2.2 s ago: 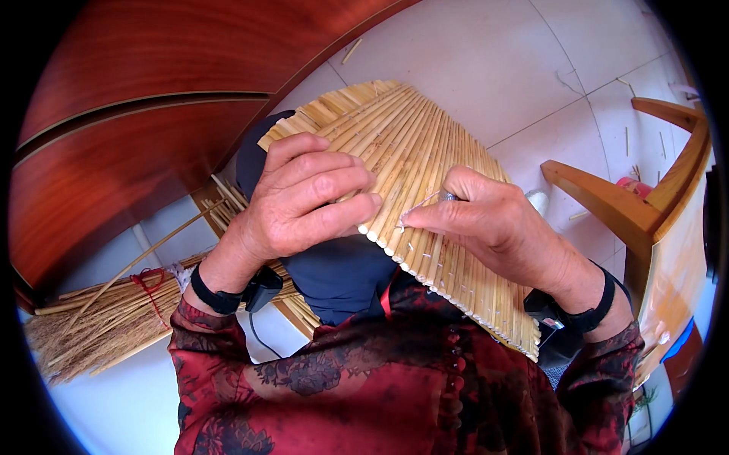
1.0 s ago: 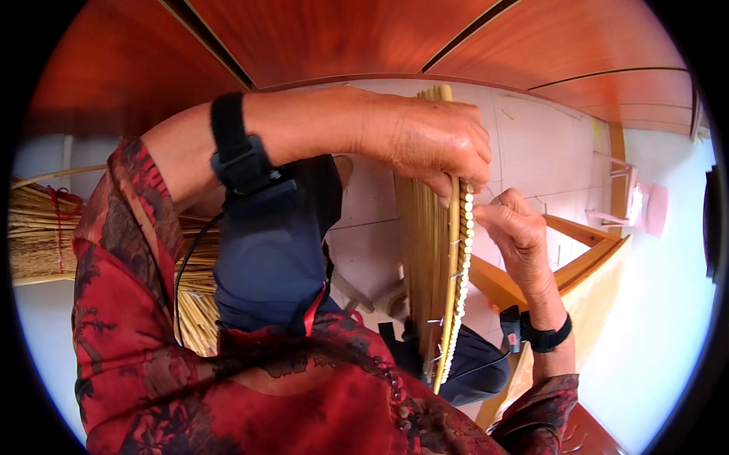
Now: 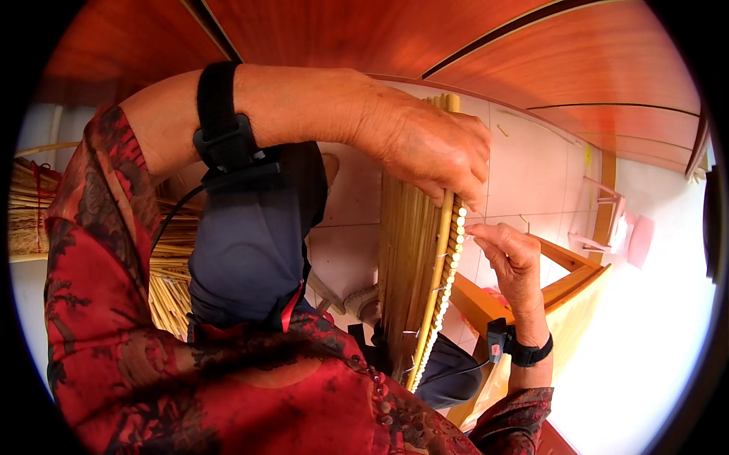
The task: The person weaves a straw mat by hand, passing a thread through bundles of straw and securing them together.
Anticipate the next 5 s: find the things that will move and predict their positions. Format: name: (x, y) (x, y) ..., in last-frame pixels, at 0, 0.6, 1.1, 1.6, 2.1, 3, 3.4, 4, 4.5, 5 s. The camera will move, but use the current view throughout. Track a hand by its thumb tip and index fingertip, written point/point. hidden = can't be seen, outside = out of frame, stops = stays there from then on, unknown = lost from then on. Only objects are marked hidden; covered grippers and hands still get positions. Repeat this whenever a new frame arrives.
woven straw mat: (419, 248) (415, 246) (416, 243) (412, 240) (411, 241) (415, 240) (436, 239) (422, 236) (419, 240) (424, 234)
needle with white thread: (469, 227) (461, 228) (459, 230) (455, 228) (453, 227) (456, 227) (454, 231) (417, 227) (393, 217) (501, 236)
left hand: (440, 204)/(463, 209) (429, 213)/(450, 211) (428, 213)/(446, 212) (426, 212)/(446, 213) (424, 212)/(442, 211) (426, 212)/(443, 209) (426, 213)/(453, 208) (405, 212)/(432, 203) (401, 207)/(430, 198) (427, 203)/(445, 186)
right hand: (476, 243)/(469, 228) (468, 244)/(461, 228) (463, 248)/(458, 230) (461, 247)/(454, 230) (460, 241)/(452, 229) (460, 239)/(455, 220) (464, 242)/(462, 230) (435, 238)/(434, 229) (430, 230)/(438, 201) (470, 256)/(483, 243)

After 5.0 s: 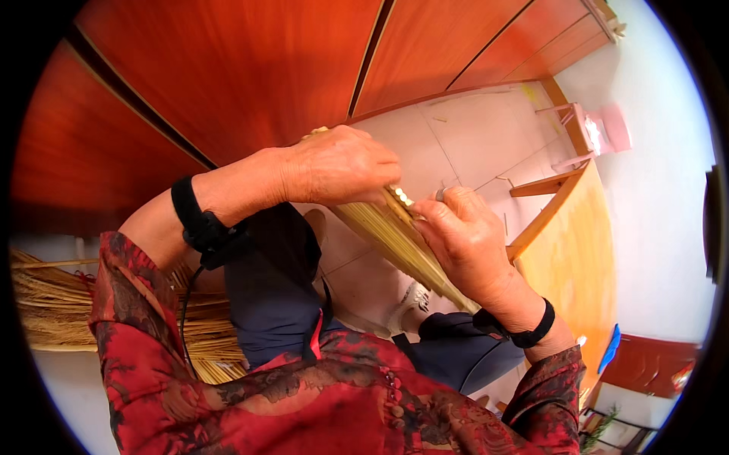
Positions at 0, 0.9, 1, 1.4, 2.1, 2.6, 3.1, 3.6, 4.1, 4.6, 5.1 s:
woven straw mat: (385, 227) (371, 137) (390, 125) (411, 119) (430, 181) (430, 187) (432, 179) (427, 180) (419, 174) (391, 173) (397, 171)
needle with white thread: (439, 196) (538, 110) (551, 98) (513, 156) (388, 182) (401, 195) (430, 182) (409, 199) (416, 197) (417, 218) (379, 222)
left hand: (376, 205)/(380, 186) (371, 67)/(372, 50) (378, 55)/(373, 40) (362, 66)/(354, 53) (378, 172)/(375, 157) (382, 181)/(383, 164) (383, 178)/(387, 156) (376, 175)/(381, 157) (370, 174)/(375, 149) (341, 184)/(345, 163) (324, 202)/(327, 172)
right hand: (425, 225)/(425, 209) (478, 86)/(474, 93) (563, 95)/(551, 94) (625, 282)/(624, 278) (383, 181)/(384, 178) (406, 202)/(399, 201) (436, 190)/(421, 193) (402, 211)/(391, 218) (430, 217)/(423, 212) (461, 229)/(451, 222) (400, 241)/(395, 240)

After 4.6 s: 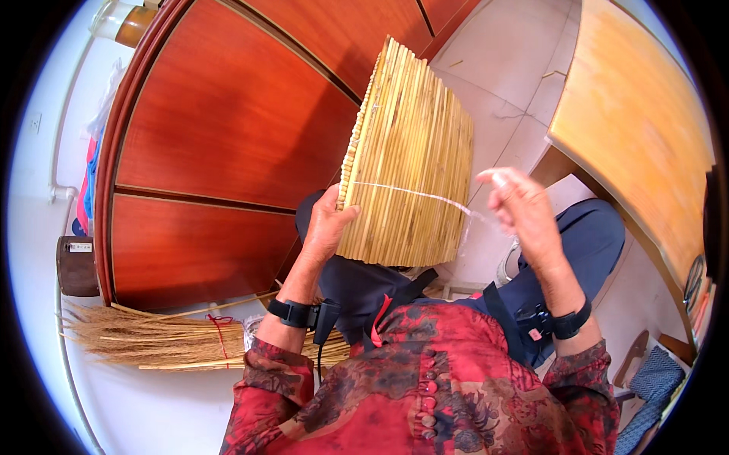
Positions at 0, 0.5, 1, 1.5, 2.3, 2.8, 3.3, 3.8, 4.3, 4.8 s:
woven straw mat: (408, 165) (385, 166) (370, 185) (373, 189) (383, 183) (380, 186) (377, 186) (374, 185) stops
needle with white thread: (439, 199) (364, 237) (329, 245) (326, 244) (325, 240) (321, 245) (324, 232) (322, 236) (324, 237) (328, 235)
left hand: (360, 208)/(359, 186) (324, 241)/(319, 212) (320, 268)/(312, 240) (323, 268)/(316, 240) (323, 269)/(318, 242) (323, 270)/(319, 242) (325, 268)/(321, 240) (327, 267)/(324, 240) (328, 267)/(326, 241) (335, 268)/(331, 241)
right hand: (500, 180)/(487, 178) (399, 244)/(398, 245) (351, 253)/(352, 248) (346, 247)/(342, 241) (339, 239)/(347, 238) (348, 247)/(347, 244) (343, 234)/(349, 233) (341, 242)/(346, 240) (346, 242)/(346, 240) (355, 242)/(351, 238)

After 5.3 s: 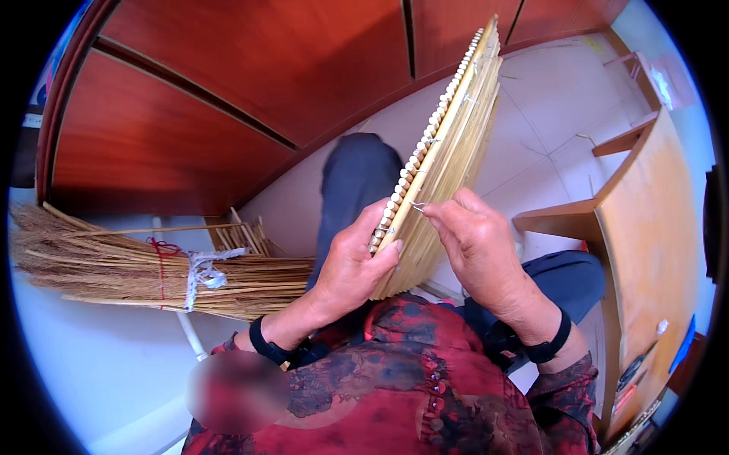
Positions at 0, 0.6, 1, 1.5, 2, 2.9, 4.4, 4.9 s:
woven straw mat: (447, 171) (455, 182) (506, 181) (512, 186) (505, 178) (509, 185) (506, 208) (503, 209)
needle with white thread: (417, 206) (431, 210) (478, 231) (490, 242) (479, 226) (476, 241) (498, 269) (496, 266)
left hand: (398, 245)/(397, 201) (405, 240)/(406, 203) (441, 253)/(455, 213) (442, 263)/(465, 209) (438, 253)/(458, 201) (436, 264)/(466, 216) (450, 283)/(498, 251) (450, 275)/(497, 245)
right hand: (440, 224)/(431, 215) (445, 223)/(445, 214) (486, 249)/(480, 241) (497, 257)/(490, 244) (488, 245)/(486, 236) (477, 240)/(475, 236) (503, 264)/(497, 268) (506, 249)/(492, 249)

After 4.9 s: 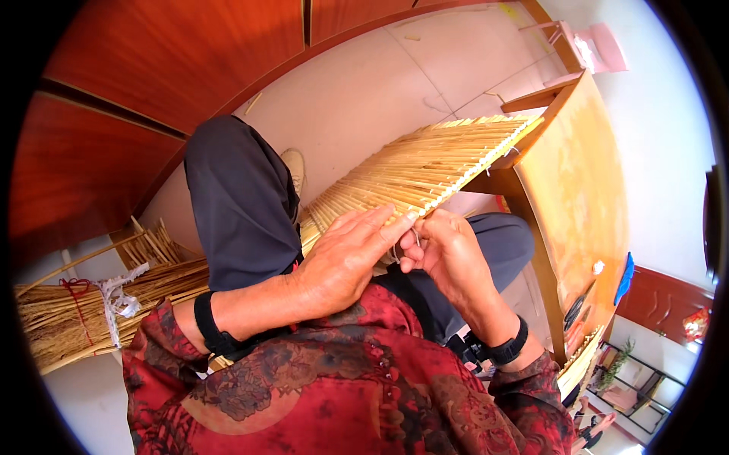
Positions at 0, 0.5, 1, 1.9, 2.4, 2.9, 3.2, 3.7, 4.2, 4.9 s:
woven straw mat: (410, 173) (421, 165) (359, 146) (323, 210) (323, 229) (315, 226) (318, 222) (323, 188) (336, 179) (335, 184)
needle with white thread: (410, 237) (375, 167) (375, 167) (375, 167) (278, 180) (319, 103) (402, 102) (306, 156) (312, 138) (262, 190)
left hand: (360, 251)/(408, 213) (339, 192)/(384, 156) (268, 150)/(325, 110) (257, 178)/(278, 160) (252, 213)/(271, 189) (245, 217)/(255, 197) (255, 196)/(269, 178) (260, 127)/(252, 98) (307, 147)/(308, 144) (244, 211)/(253, 215)
right hand: (418, 216)/(402, 217) (453, 181)/(463, 152) (408, 141)/(416, 119) (344, 200)/(344, 193) (277, 174)/(280, 193) (371, 32)/(351, 39) outside (319, 178)/(326, 129) (323, 158)/(330, 133) (321, 163)/(329, 139)

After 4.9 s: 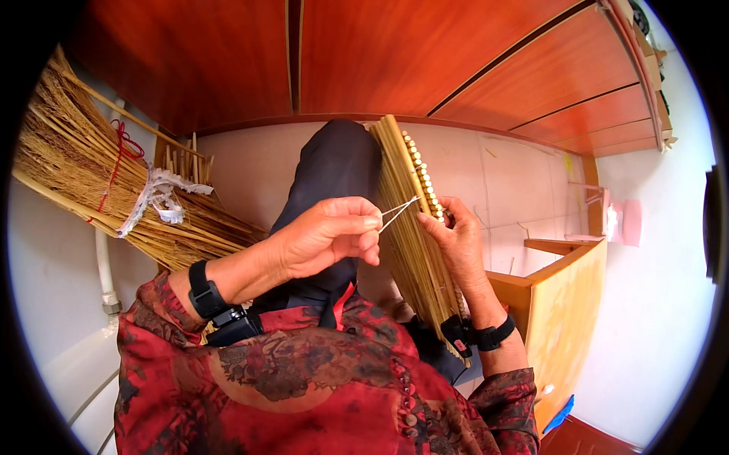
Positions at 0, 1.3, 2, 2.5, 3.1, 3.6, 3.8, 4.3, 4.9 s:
woven straw mat: (419, 237) (411, 231) (411, 239) stops
needle with white thread: (396, 212) (399, 170) (387, 203) (405, 193) (442, 178) (438, 171) (428, 183) (417, 189) (443, 187)
left hand: (377, 217)/(379, 224) (369, 189)/(381, 130) (372, 200)/(404, 156) (366, 198)/(387, 175) (363, 208)/(383, 179) (367, 205)/(393, 174) (373, 195)/(390, 157) (360, 191)/(386, 167) (372, 200)/(397, 186)
right hand: (421, 217)/(432, 203) (410, 217)/(422, 201) (419, 209)/(409, 200) (389, 201)/(387, 197) (487, 164)/(489, 163) (482, 135)/(477, 136) (476, 141)/(474, 143) (465, 156)/(464, 157) (517, 159)/(518, 161)

